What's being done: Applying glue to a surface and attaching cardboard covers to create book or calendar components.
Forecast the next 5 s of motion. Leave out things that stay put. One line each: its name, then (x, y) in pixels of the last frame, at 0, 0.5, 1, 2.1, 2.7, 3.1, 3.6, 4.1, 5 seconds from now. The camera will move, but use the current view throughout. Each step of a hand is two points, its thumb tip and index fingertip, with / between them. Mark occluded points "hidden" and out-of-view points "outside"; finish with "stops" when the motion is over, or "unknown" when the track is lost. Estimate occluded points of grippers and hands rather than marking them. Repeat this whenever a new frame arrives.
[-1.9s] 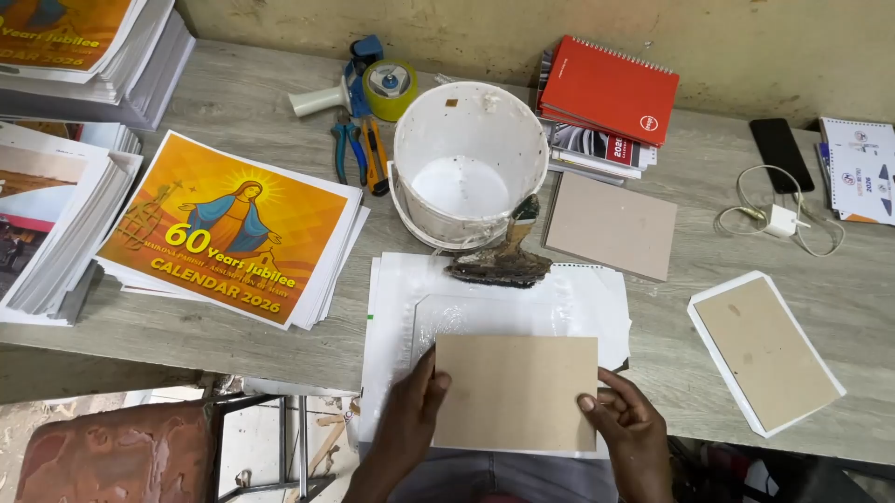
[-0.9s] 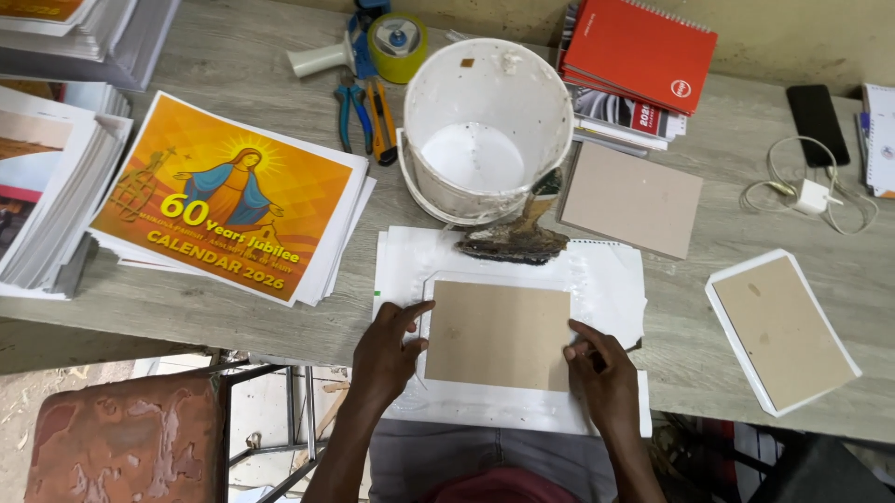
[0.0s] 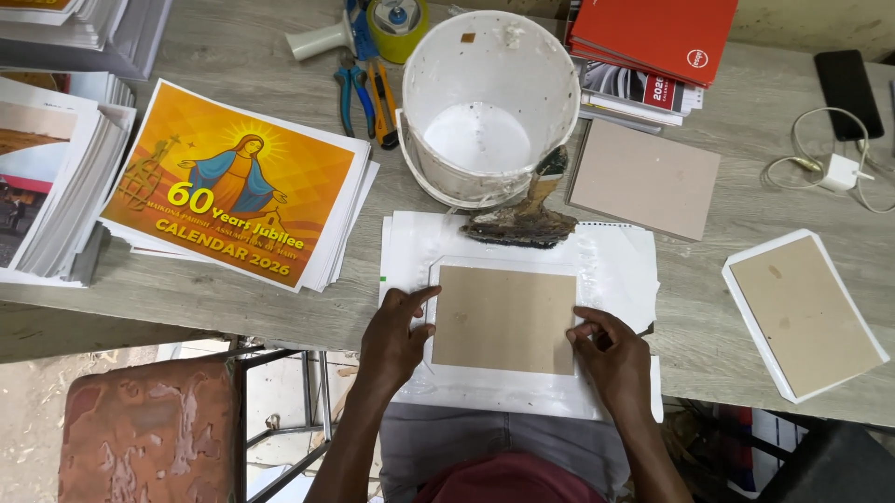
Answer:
tan cardboard cover board: (503, 320) (507, 318) (508, 317) (507, 316) (509, 317) (508, 318) (511, 319) (514, 324) (551, 296)
left hand: (428, 327)/(437, 289) (430, 326)/(436, 291) (431, 324)/(436, 289) (430, 325)/(437, 289) (430, 324)/(436, 290) (419, 327)/(437, 291) (490, 339)/(493, 314) (485, 383)/(499, 351) (491, 395)/(499, 384)
right hand: (571, 336)/(577, 311) (571, 334)/(575, 310) (571, 333)/(575, 309) (571, 332)/(576, 308) (571, 335)/(573, 311) (575, 335)/(575, 312) (514, 357)/(508, 338) (512, 373)/(508, 362) (574, 373)/(564, 357)

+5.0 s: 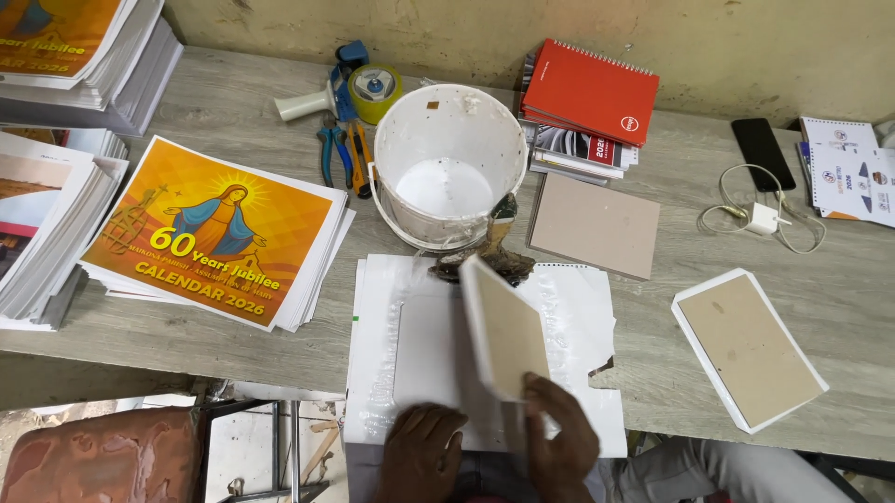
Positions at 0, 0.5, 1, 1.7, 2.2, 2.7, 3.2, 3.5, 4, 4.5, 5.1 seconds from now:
tan cardboard cover board: (509, 330) (557, 389) (510, 402) (749, 314) (726, 331) stops
wide glue brush: (488, 250) (488, 250) (488, 250) (488, 250) (488, 250) (511, 234) (460, 177) (476, 133) (519, 313) (434, 321) (560, 354)
left hand: (459, 432)/(466, 420) (492, 422)/(527, 406) (442, 413)/(433, 367) (390, 378)/(387, 349) (368, 342)/(369, 325) (364, 345)/(367, 330) (364, 344)/(371, 334) (363, 348)/(372, 336) (398, 362)/(377, 321) (409, 367)/(367, 324) (406, 370)/(375, 330)
right hand: (534, 405)/(526, 390) (623, 404)/(620, 403) (583, 415)/(578, 396) (758, 376)/(781, 368) (547, 302)/(562, 272) (505, 251)/(508, 237) (453, 178)/(472, 167) (474, 123)/(475, 110) (520, 308)/(528, 284) (426, 329)/(427, 308) (558, 347)/(575, 343)

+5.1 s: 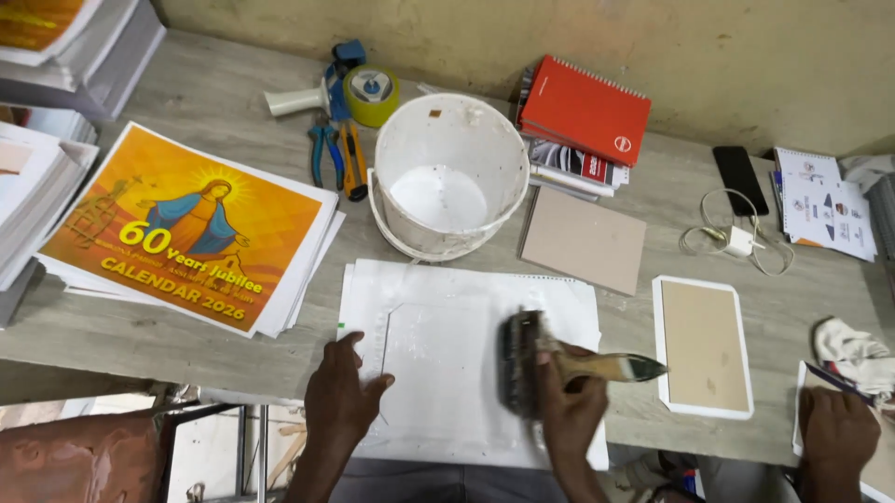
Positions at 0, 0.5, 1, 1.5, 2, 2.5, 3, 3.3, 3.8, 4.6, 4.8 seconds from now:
tan cardboard cover board: (585, 239) (585, 239) (585, 239) (585, 239) (585, 239) (585, 239) (585, 239) (585, 239) (585, 228) (691, 273) (542, 369)
wide glue brush: (548, 365) (446, 462) (437, 426) (426, 434) (417, 315) (531, 375) (453, 478) (475, 277) (486, 263) stops
left hand: (391, 378)/(359, 336) (391, 376)/(379, 350) (373, 345)/(375, 356) (381, 313)/(373, 300) (407, 369)/(370, 346) (392, 341)/(373, 324) (387, 342)/(372, 327) (382, 337)/(365, 309) (386, 341)/(370, 308) (416, 360)/(416, 333) (494, 394)/(472, 351)
right hand: (547, 358)/(562, 353) (429, 491)/(428, 483) (437, 441)/(425, 430) (434, 448)/(426, 455) (411, 315)/(416, 298) (526, 368)/(541, 360) (440, 501)/(421, 491) (481, 291)/(480, 280) (551, 261)/(563, 223) (764, 325)/(734, 345) (610, 404)/(617, 400)

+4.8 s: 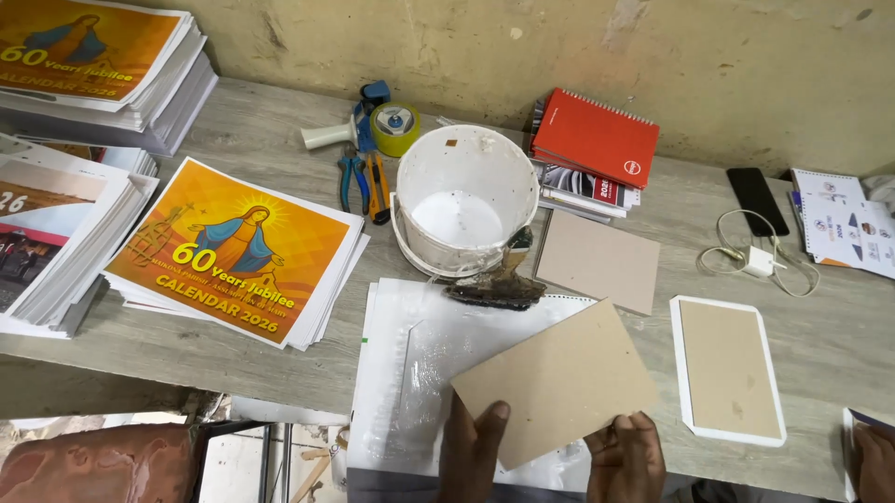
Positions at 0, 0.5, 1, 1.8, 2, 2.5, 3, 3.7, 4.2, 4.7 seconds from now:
tan cardboard cover board: (554, 384) (489, 399) (478, 389) stops
left hand: (504, 405)/(485, 365) (418, 381)/(418, 371) (403, 387)/(413, 353) (410, 383)/(414, 350) (405, 386)/(412, 352) (405, 384)/(412, 351) (406, 383)/(412, 349) (408, 383)/(413, 350) (403, 386)/(411, 356) (478, 412)/(478, 355)
right hand: (624, 422)/(631, 419) (559, 413)/(568, 385) (543, 404)/(552, 384) (542, 403)/(546, 381) (541, 407)/(541, 385) (540, 405)/(539, 383) (540, 401)/(543, 377) (539, 401)/(543, 377) (538, 405)/(540, 386) (487, 399)/(498, 385)

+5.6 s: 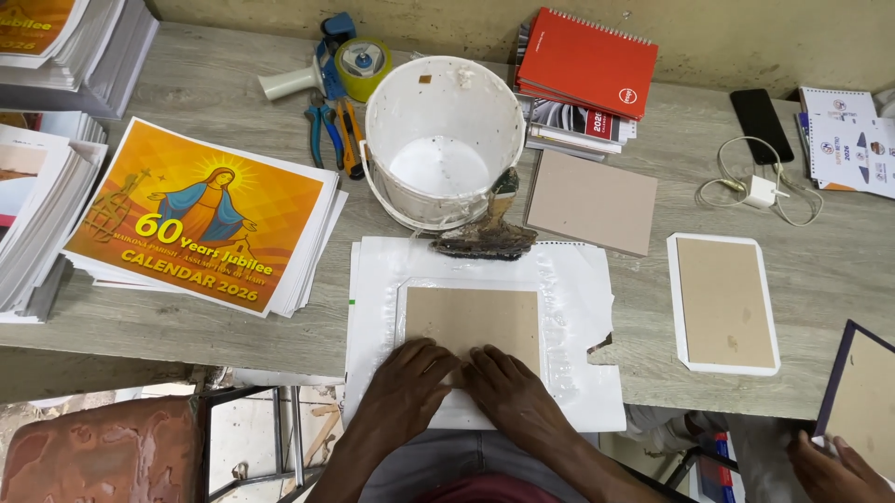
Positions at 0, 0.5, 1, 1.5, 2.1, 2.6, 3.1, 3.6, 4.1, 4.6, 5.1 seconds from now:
tan cardboard cover board: (471, 337) (472, 336) (597, 346) (549, 361) (734, 294) stops
wide glue brush: (489, 232) (489, 232) (489, 232) (489, 232) (489, 232) (483, 236) (437, 253) (539, 352) (470, 428) (475, 388) (441, 412)
left hand: (449, 387)/(456, 365) (426, 425)/(442, 422) (505, 398)/(536, 380) (469, 372)/(464, 334) (381, 344)/(382, 325) (401, 352)/(372, 323) (403, 350)/(374, 330) (402, 342)/(396, 327) (404, 347)/(398, 333) (385, 334)/(390, 322) (404, 290)/(381, 279)
right hand: (481, 386)/(466, 368) (460, 391)/(453, 382) (661, 384)/(653, 377) (619, 382)/(635, 370) (776, 314)/(807, 308) (484, 249)/(498, 226) (438, 268)/(460, 266) (538, 349)/(565, 350) (465, 458)/(458, 450) (465, 388)/(459, 384) (458, 420)/(437, 410)

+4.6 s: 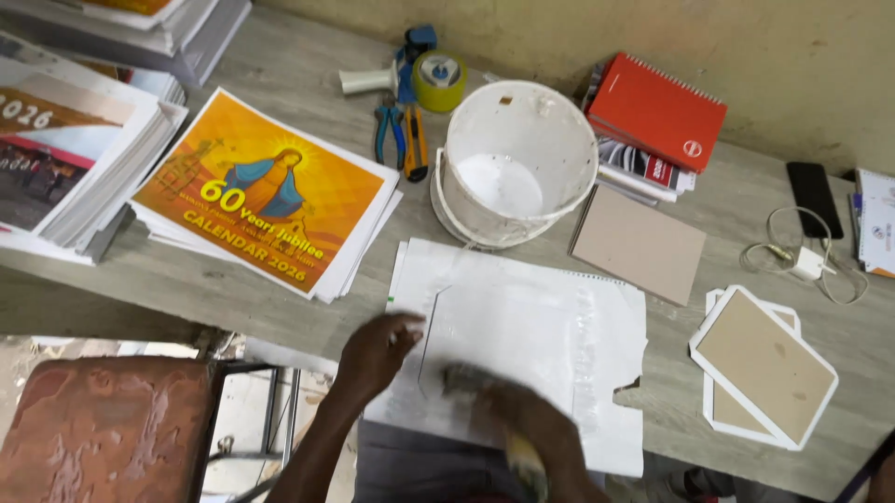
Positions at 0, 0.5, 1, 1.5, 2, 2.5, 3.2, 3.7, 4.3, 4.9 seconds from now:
tan cardboard cover board: (639, 243) (639, 243) (639, 243) (639, 243) (639, 243) (639, 243) (639, 243) (643, 237) (658, 238) (558, 363)
wide glue brush: (496, 402) (461, 420) (488, 364) (550, 317) (625, 398) (470, 421) (544, 254) stops
left hand: (421, 333)/(425, 323) (443, 294)/(423, 279) (409, 305)/(403, 296) (439, 341)/(410, 309) (432, 330)/(413, 307) (432, 325)/(413, 311) (426, 319)/(414, 304) (428, 321)/(416, 303) (429, 322)/(418, 301) (505, 366)/(479, 323)
right hand: (490, 401)/(482, 396) (482, 431)/(461, 418) (485, 368)/(481, 349) (552, 316)/(564, 334) (620, 398)/(620, 400) (451, 447)/(446, 433) (597, 230)/(597, 217) (600, 256)/(602, 227) (635, 266)/(624, 223) (638, 402)/(649, 380)

